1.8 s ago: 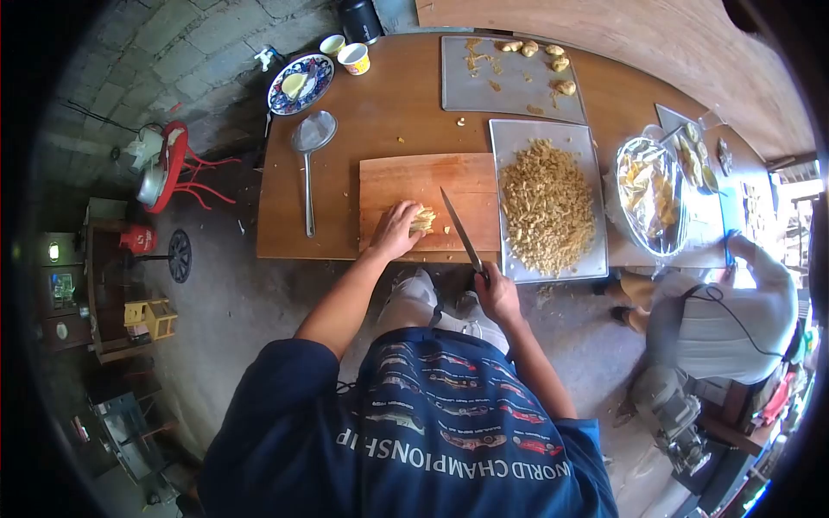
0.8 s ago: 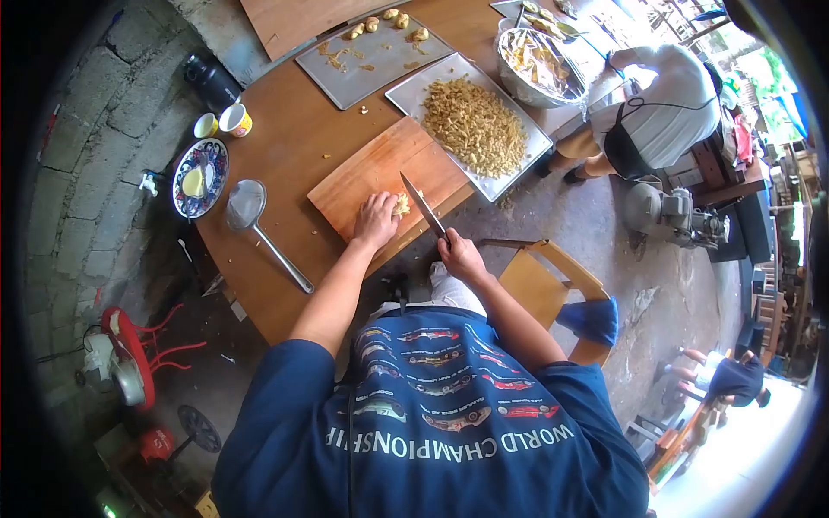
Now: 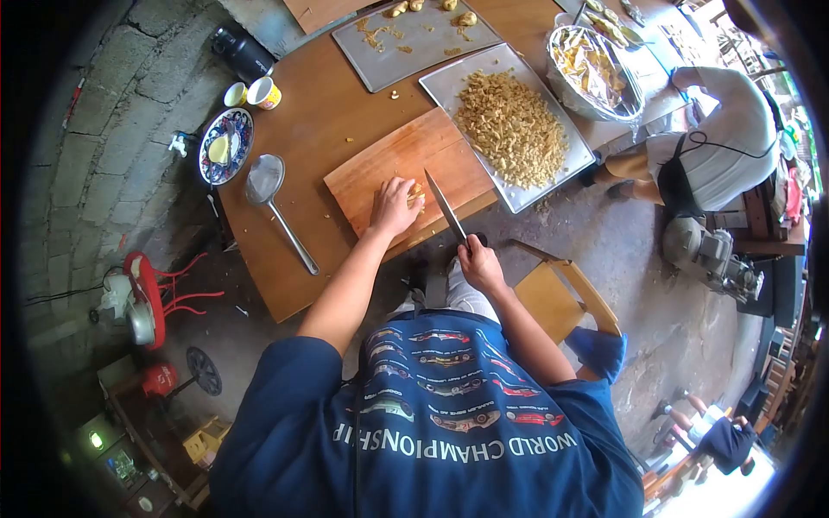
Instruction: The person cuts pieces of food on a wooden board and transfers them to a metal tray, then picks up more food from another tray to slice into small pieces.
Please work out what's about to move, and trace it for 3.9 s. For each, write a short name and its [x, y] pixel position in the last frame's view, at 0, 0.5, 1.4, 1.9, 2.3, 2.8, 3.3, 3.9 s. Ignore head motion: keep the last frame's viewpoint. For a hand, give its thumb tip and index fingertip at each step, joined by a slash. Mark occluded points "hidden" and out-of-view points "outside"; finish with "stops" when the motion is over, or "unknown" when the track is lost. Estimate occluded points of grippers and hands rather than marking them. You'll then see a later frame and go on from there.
kitchen knife: [449, 214] [466, 211] [435, 225] [433, 224] [431, 225] [425, 218] [418, 198] [426, 199]
left hand: [419, 196]/[414, 185] [425, 205]/[422, 182] [413, 216]/[408, 190] [414, 216]/[409, 195] [413, 213]/[411, 199] [412, 210]/[411, 199] [414, 220]/[411, 200] [410, 222]/[406, 200]
right hand: [460, 248]/[467, 245] [478, 242]/[484, 240] [444, 261]/[453, 257] [440, 262]/[448, 261] [437, 263]/[445, 261] [433, 262]/[442, 256] [436, 240]/[441, 228] [437, 239]/[445, 234]

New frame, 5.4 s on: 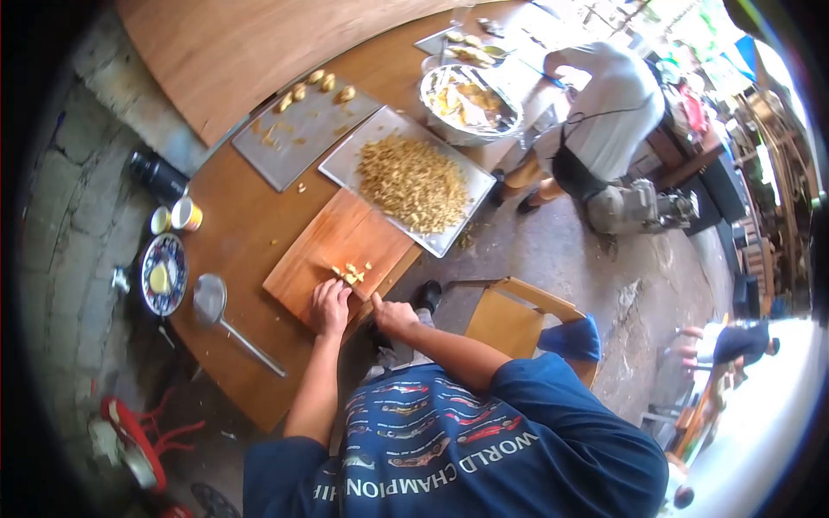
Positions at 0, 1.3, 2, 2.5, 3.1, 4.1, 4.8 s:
left hand: [350, 292]/[344, 284] [342, 293]/[339, 285] [339, 293]/[338, 292] [338, 292]/[337, 290] [343, 297]/[340, 291] [337, 296]/[339, 293] [334, 300]/[335, 297]
right hand: [381, 315]/[380, 302] [375, 304]/[379, 296] [382, 325]/[388, 318] [381, 326]/[386, 318] [376, 318]/[381, 308] [373, 318]/[372, 300] [378, 321]/[382, 311]

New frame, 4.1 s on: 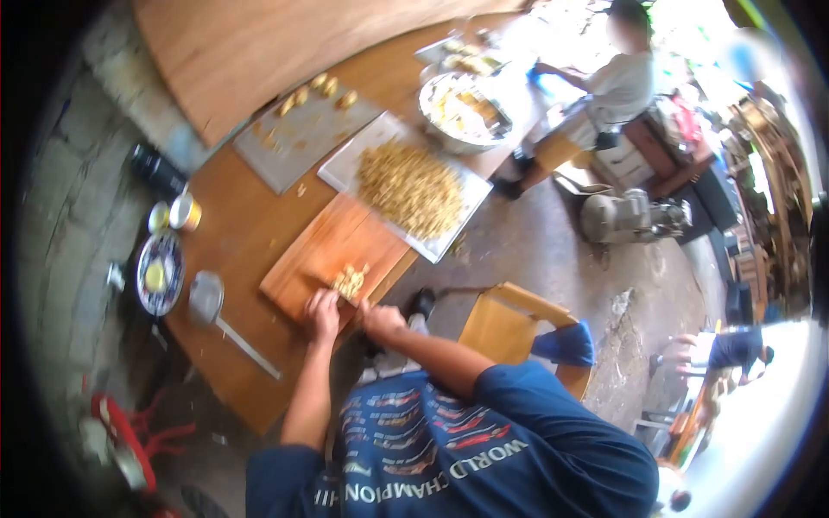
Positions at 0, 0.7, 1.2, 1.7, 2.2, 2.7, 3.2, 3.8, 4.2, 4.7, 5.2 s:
kitchen knife: [345, 294] [349, 296] [362, 299] [362, 300] [362, 302] [363, 301] [358, 306] [343, 289] [351, 308] [334, 294] [347, 307]
left hand: [335, 296]/[336, 294] [331, 300]/[333, 297] [335, 302]/[335, 297] [336, 308]/[331, 286] [334, 308]/[326, 290] [332, 309]/[322, 291] [333, 300]/[332, 294] [330, 302]/[328, 291] [329, 303]/[327, 296] [327, 303]/[327, 299] [322, 309]/[319, 300]
right hand: [369, 319]/[368, 302] [375, 321]/[379, 312] [385, 325]/[390, 319] [383, 329]/[389, 323] [380, 329]/[390, 326] [383, 330]/[390, 324] [379, 335]/[386, 328] [364, 315]/[370, 309] [373, 336]/[381, 329] [354, 319]/[361, 312] [370, 333]/[377, 327]

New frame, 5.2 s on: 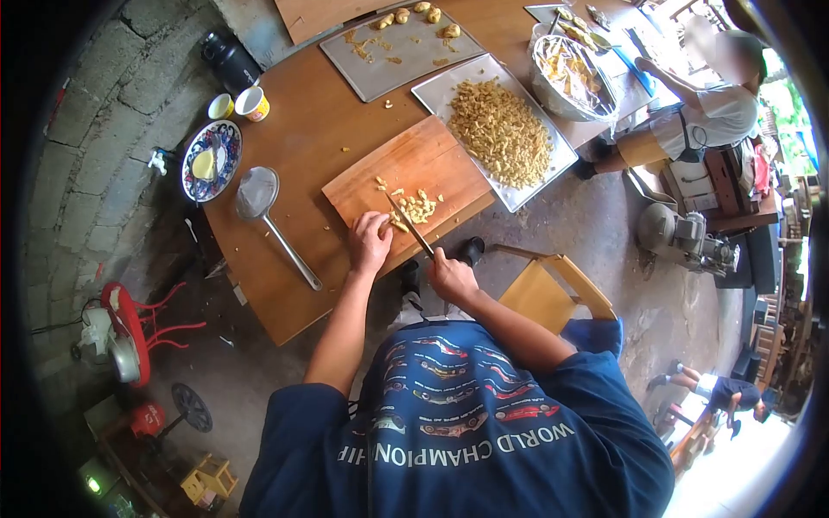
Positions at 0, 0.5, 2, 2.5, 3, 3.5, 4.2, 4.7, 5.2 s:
left hand: [388, 227]/[387, 218] [398, 227]/[397, 225] [381, 220]/[376, 221] [397, 225]/[395, 225] [393, 224]/[393, 223] [393, 221]/[392, 221] [369, 223]/[368, 215] [381, 225]/[380, 223] [377, 226]/[377, 224]

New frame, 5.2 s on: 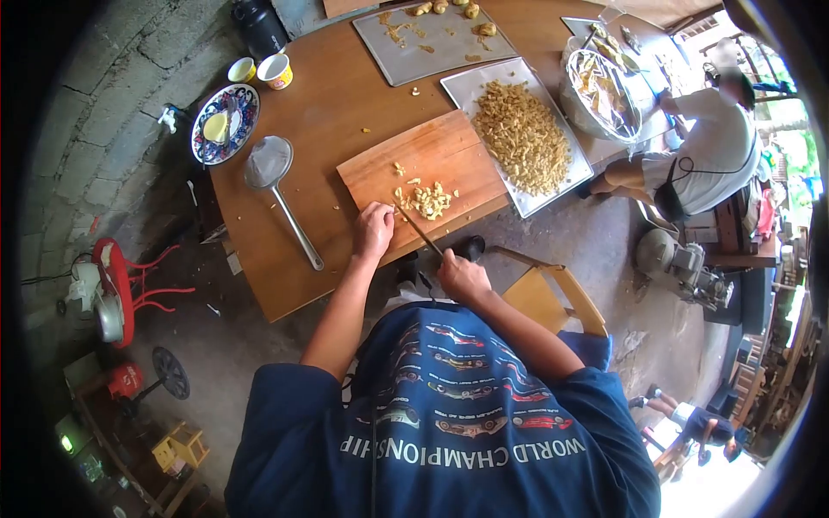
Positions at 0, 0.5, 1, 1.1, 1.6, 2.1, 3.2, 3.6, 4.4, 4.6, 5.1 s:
kitchen knife: [422, 234] [421, 238] [419, 225] [429, 223] [462, 234] [494, 219] [458, 204] [459, 199] [567, 152] [580, 154] [589, 168]
handful of cut yellow food pieces: [426, 201] [424, 202] [425, 201] [428, 200] [440, 203] [429, 199] [436, 189] [441, 186] [557, 125] [541, 134] [496, 161]
left hand: [390, 212]/[390, 211] [388, 212]/[387, 212] [391, 210]/[391, 207] [394, 203]/[395, 198] [421, 195]/[434, 186] [410, 180]/[400, 157] [439, 200]/[425, 178] [438, 189]/[431, 170] [561, 128]/[559, 121] [545, 118]/[544, 116] [549, 122]/[549, 119]
right hand: [441, 268]/[449, 262] [441, 270]/[449, 264] [438, 259]/[444, 251] [448, 258]/[454, 251] [481, 265]/[487, 259] [507, 250]/[513, 247] [478, 215]/[478, 222] [478, 215]/[478, 224] [577, 172]/[572, 179] [590, 178]/[585, 187] [596, 194]/[590, 203]

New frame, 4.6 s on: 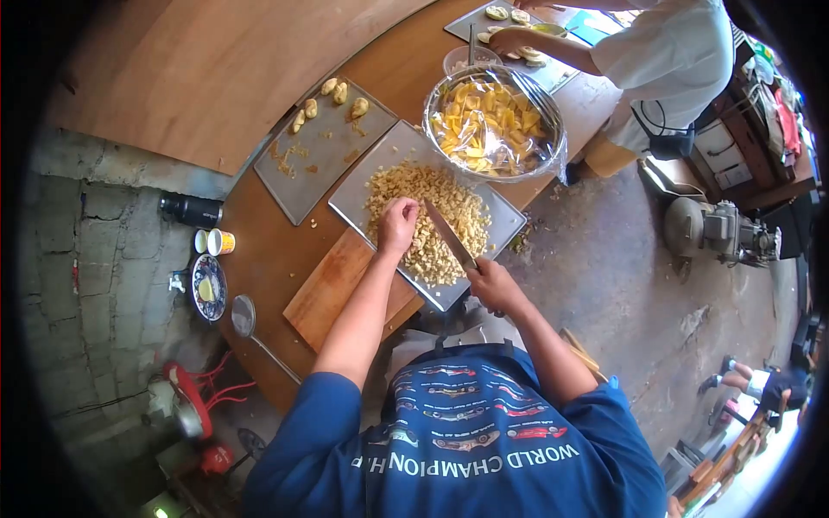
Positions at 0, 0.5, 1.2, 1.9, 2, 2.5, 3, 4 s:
kitchen knife: [455, 243] [467, 258] [390, 317] [372, 338] [372, 336] [375, 340] [370, 344] [454, 261]
handful of cut yellow food pieces: [404, 240] [375, 285] [345, 331] [343, 332] [343, 331] [349, 329] [349, 329] [424, 218]
left hand: [415, 208]/[414, 205] [424, 207]/[425, 202] [350, 353]/[322, 324] [353, 341]/[331, 320] [354, 341]/[333, 321] [360, 340]/[342, 316] [358, 334]/[352, 322] [428, 216]/[427, 205]
right hand: [470, 271]/[473, 278] [480, 290]/[482, 298] [407, 333]/[415, 342] [386, 349]/[395, 357] [388, 347]/[397, 356] [386, 351]/[395, 354] [383, 358]/[390, 357] [464, 292]/[467, 289]

